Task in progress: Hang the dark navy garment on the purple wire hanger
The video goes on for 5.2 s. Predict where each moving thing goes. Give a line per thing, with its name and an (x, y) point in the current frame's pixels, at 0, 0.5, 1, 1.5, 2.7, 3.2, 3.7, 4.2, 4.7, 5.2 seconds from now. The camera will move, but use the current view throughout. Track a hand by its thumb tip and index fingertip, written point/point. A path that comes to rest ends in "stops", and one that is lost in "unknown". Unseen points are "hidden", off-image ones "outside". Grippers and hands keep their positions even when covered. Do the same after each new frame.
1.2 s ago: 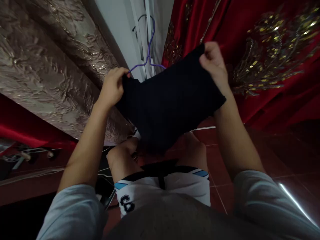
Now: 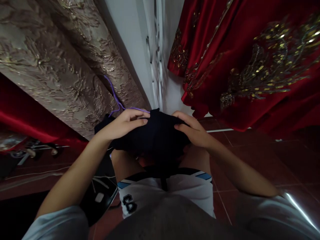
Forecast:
dark navy garment: (156, 133) (153, 143) (142, 145) (151, 117) (163, 116) (164, 112) (157, 111) (162, 114) (164, 102) (156, 142)
purple wire hanger: (123, 109) (140, 108) (134, 111) (132, 68) (155, 70) stops
left hand: (149, 123)/(148, 125) (153, 116)/(143, 103) (121, 135)/(125, 146) (116, 109)/(122, 105) (150, 127)/(146, 120) (161, 140)/(155, 133) (166, 137)/(167, 137) (160, 89)/(158, 87) (125, 106)/(123, 111) (160, 112)/(159, 112)
right hand: (175, 125)/(174, 126) (165, 154)/(161, 143) (173, 110)/(172, 97) (203, 50)/(200, 67) (180, 114)/(200, 103) (162, 136)/(162, 145) (162, 93)/(162, 106) (157, 83)/(159, 95) (145, 116)/(149, 123) (156, 127)/(155, 121)

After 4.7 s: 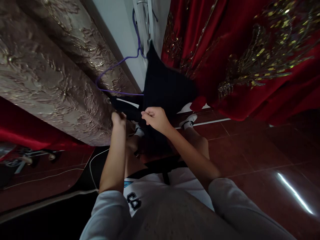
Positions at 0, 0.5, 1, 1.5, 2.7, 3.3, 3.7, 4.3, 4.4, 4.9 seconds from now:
dark navy garment: (160, 97) (155, 139) (154, 126) (152, 122) (168, 100) (156, 156) (148, 104) (160, 110) (159, 107) (163, 104)
purple wire hanger: (140, 60) (140, 60) (140, 60) (149, 62) (142, 53) (147, 116) (173, 55) (159, 58) stops
left hand: (119, 104)/(118, 109) (156, 108)/(155, 108) (138, 132)/(134, 133) (116, 91)/(119, 91) (119, 74)/(118, 77) (170, 102)/(174, 104) unknown
right hand: (141, 113)/(146, 120) (153, 123)/(152, 118) (154, 92)/(152, 95) (167, 95)/(171, 103) (252, 40)/(207, 50) (153, 117)/(153, 98) (179, 92)/(195, 65) (172, 107)/(182, 92) (170, 113)/(177, 106) (167, 131)/(171, 140)

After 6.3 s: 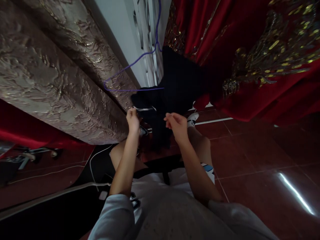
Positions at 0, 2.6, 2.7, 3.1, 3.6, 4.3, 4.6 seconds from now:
dark navy garment: (167, 99) (178, 97) (179, 89) (138, 158) (147, 112) (163, 109) (165, 103)
purple wire hanger: (155, 55) (169, 24) outside (124, 117) (109, 46) (144, 54) (144, 54)
left hand: (136, 104)/(137, 110) (130, 60)/(123, 39) (121, 55)/(121, 48) (128, 123)/(138, 118) (91, 93)/(76, 76) (150, 120)/(145, 117) (163, 127)/(154, 120)

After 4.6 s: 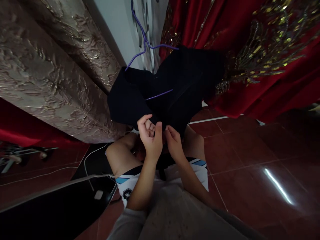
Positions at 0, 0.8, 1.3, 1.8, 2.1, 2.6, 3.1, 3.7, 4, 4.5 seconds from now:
dark navy garment: (162, 100) (161, 100) (152, 101) (152, 102) (150, 104) (151, 104) (157, 95) (154, 134) (154, 119) (150, 115)
left hand: (160, 122)/(152, 116) (161, 134)/(155, 125) (162, 128)/(162, 130) (150, 81)/(150, 80) (144, 83)/(142, 82) (150, 85)/(146, 83) (113, 100)/(113, 101) (154, 106)/(156, 108) (148, 132)/(147, 128) (112, 110)/(110, 114)
right hand: (164, 127)/(164, 135) (163, 131)/(165, 139) (154, 84)/(152, 93) (152, 82)/(152, 93) (149, 87)/(150, 95) (148, 81)/(152, 90) (142, 110)/(148, 116) (153, 123)/(153, 119) (152, 94)/(150, 95) (169, 85)/(177, 93)

